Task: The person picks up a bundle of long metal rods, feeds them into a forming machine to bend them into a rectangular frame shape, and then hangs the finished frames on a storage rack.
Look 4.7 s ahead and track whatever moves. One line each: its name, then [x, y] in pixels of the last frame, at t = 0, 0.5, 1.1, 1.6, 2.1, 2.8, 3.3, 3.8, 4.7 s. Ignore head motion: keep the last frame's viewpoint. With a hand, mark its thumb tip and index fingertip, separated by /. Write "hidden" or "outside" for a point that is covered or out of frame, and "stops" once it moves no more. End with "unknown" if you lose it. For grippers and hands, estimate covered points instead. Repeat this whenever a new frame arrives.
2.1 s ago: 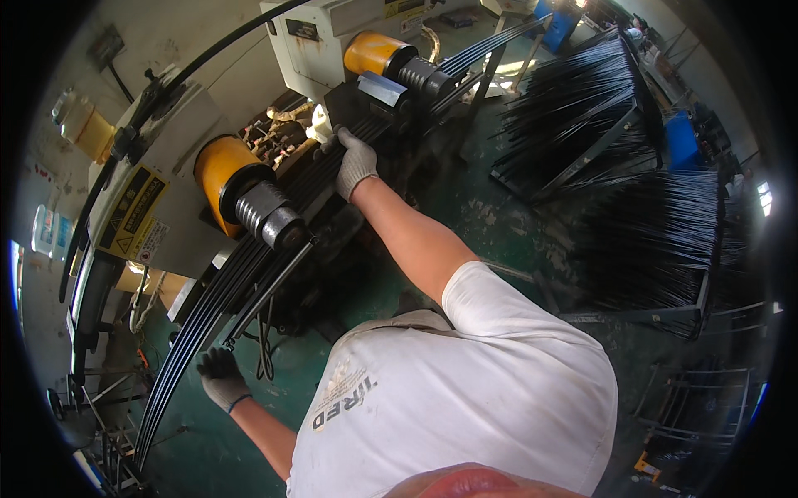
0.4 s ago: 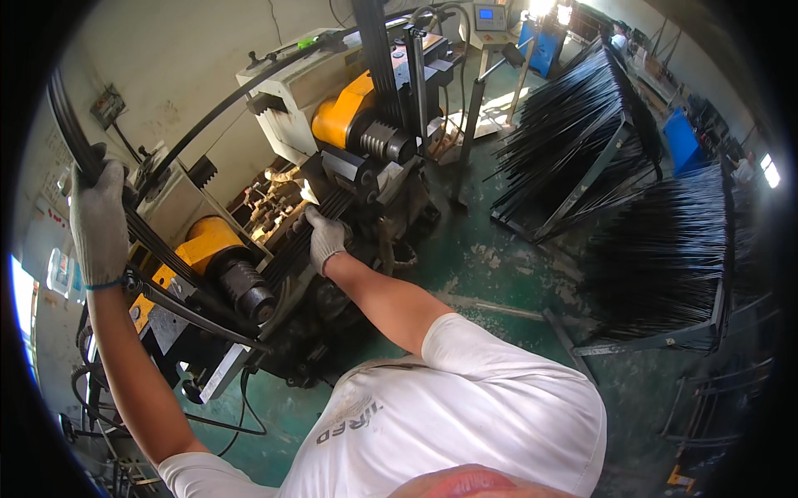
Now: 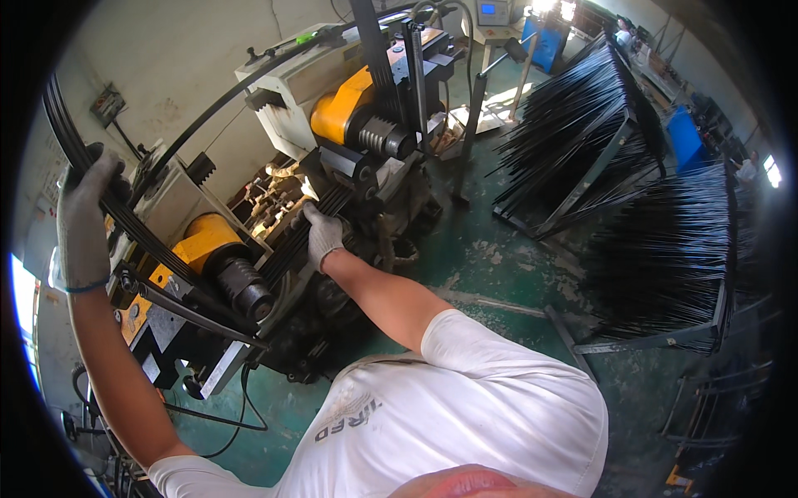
bundle of black metal rods: [303, 230] [305, 233] [317, 236] [319, 238] [316, 247] [402, 278] [643, 378] [711, 364] hidden
left hand: [103, 154]/[110, 153] [87, 136]/[96, 132] [82, 191]/[86, 182] [64, 235]/[67, 210] [67, 265]/[68, 235] [126, 401]/[108, 368] [413, 400]/[412, 375] [577, 392]/[580, 384] [577, 437]/[571, 433]
right hand: [309, 200]/[305, 209] [310, 203]/[306, 211] [318, 210]/[312, 221] [317, 211]/[314, 219] [315, 214]/[314, 222] [392, 253]/[394, 245] [653, 337]/[645, 341] [714, 338]/[712, 343] [650, 352]/[655, 352]

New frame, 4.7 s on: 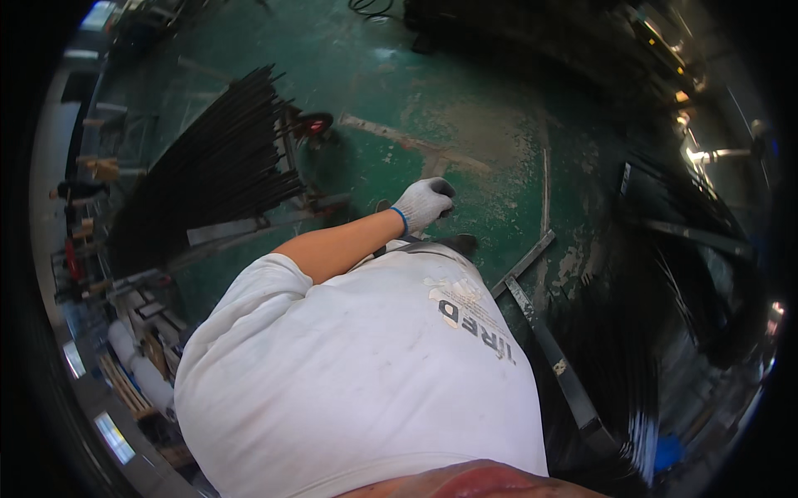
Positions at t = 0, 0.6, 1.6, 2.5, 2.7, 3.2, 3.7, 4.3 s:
bundle of black metal rods: hidden hidden hidden hidden hidden [226, 145] [259, 123] [401, 5]
left hand: [449, 202]/[452, 197] [262, 170]/[262, 166] [261, 170]/[263, 173] [260, 166]/[263, 167] [261, 166]/[263, 166] [216, 166]/[228, 158] [219, 131]/[223, 128] outside
right hand: [519, 363]/[516, 373] [440, 109]/[452, 99] [251, 113]/[258, 99] [234, 120]/[246, 117] [241, 122]/[257, 108] [380, 71]/[390, 61] [492, 73]/[495, 65] [600, 59]/[598, 62]

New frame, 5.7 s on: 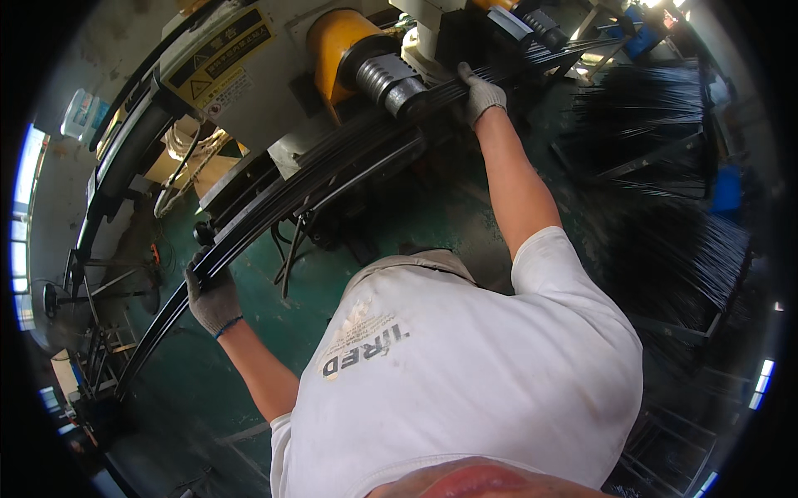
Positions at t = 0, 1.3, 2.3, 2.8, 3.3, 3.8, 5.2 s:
bundle of black metal rods: [430, 100] [435, 97] [451, 87] [465, 86] [337, 148] [316, 133] [451, 131]
left hand: [189, 271]/[195, 256] [242, 217]/[251, 203] [260, 204]/[277, 191] [189, 319]/[198, 301] [142, 363]/[144, 352] [141, 362]/[140, 352] [326, 247]/[323, 242]
right hand: [463, 67]/[463, 79] [448, 69]/[446, 67] [440, 77]/[434, 76] [489, 56]/[490, 68] [485, 200]/[487, 211] [487, 234]/[489, 245] [469, 176]/[472, 177]

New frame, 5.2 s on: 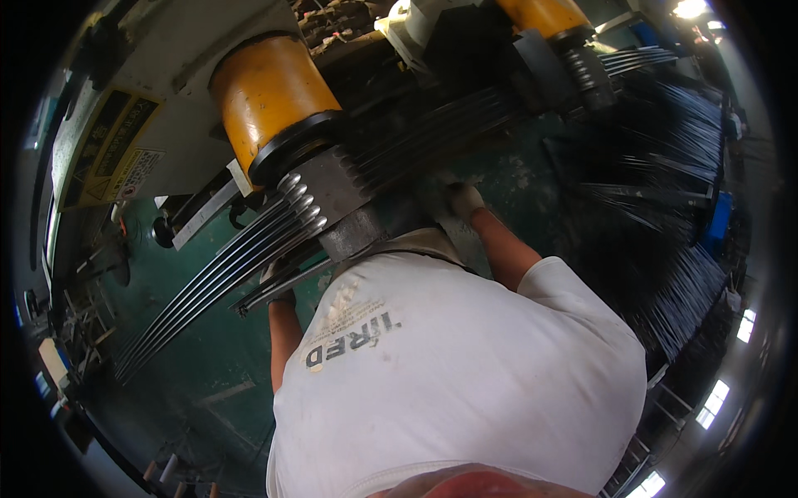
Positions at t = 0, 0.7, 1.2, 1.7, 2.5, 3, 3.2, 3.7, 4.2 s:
bundle of black metal rods: [430, 133] [432, 125] [493, 193] [493, 193] [493, 193] [493, 193] [493, 193] [510, 178] [497, 163]
left hand: [283, 256]/[281, 246] [285, 275]/[288, 268] [285, 260]/[283, 254] [308, 251]/[315, 251] [300, 264]/[305, 258] [215, 306]/[214, 288] [117, 399]/[97, 366] unknown
right hand: [442, 191]/[445, 189] [476, 83]/[460, 77] [459, 143]/[454, 135] [613, 496]/outside [622, 461]/[649, 459] [672, 262]/[684, 234] [493, 150]/[480, 144] [485, 74]/[475, 69] [467, 74]/[456, 80]

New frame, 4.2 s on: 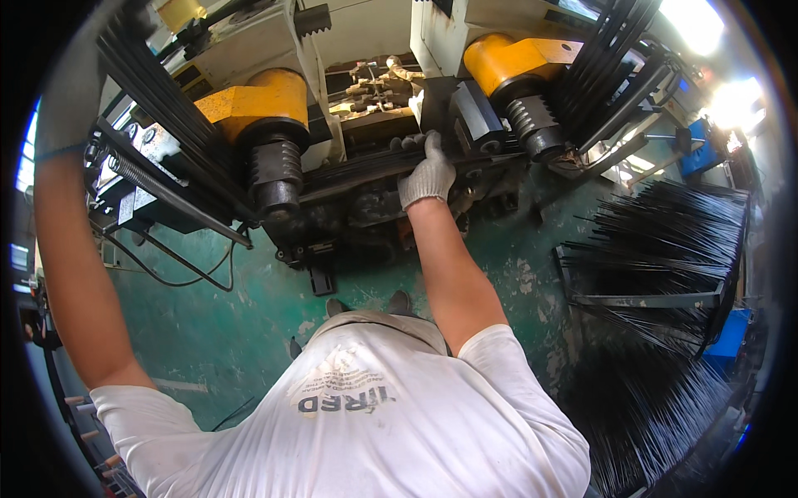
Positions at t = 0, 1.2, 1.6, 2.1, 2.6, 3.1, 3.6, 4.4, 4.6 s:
bundle of black metal rods: [389, 167] [398, 168] [458, 212] [563, 452] outside outside hidden hidden hidden
left hand: [104, 23]/outside [114, 36]/[132, 32] [54, 159]/[68, 136] [259, 285]/[269, 255] [484, 441]/[489, 437] [518, 469]/[522, 460] [484, 490]/[485, 482] outside outside
right hand: [434, 131]/[424, 136] [427, 136]/[420, 140] [446, 186]/[437, 183] [580, 430]/[568, 426] outside outside outside [470, 453]/[475, 442] [383, 484]/[376, 473]

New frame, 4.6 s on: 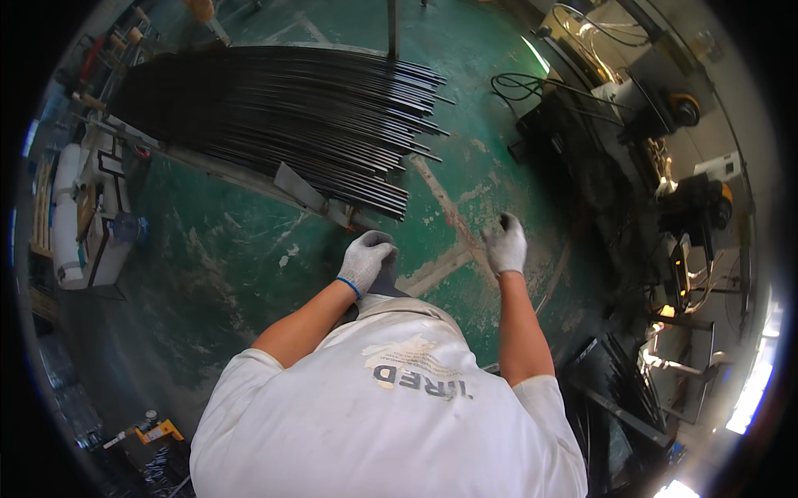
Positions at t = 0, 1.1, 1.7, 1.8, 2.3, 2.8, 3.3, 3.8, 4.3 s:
bundle of black metal rods: hidden hidden hidden hidden hidden [365, 142] [422, 167] [575, 173] [653, 146]
left hand: [388, 244]/[391, 240] [368, 191]/[369, 187] [383, 202]/[382, 198] [385, 202]/[383, 198] [378, 187]/[379, 185] [343, 126]/[359, 128] [413, 134]/[418, 138] [523, 49]/[527, 53] [606, 26]/[610, 28]
right hand: [487, 231]/[504, 216] [387, 118]/[398, 110] [373, 105]/[378, 114] [374, 105]/[379, 114] [378, 110]/[394, 107] [569, 266]/[578, 262] [582, 270]/[589, 274] [634, 289]/[634, 285] [672, 238]/[670, 235]

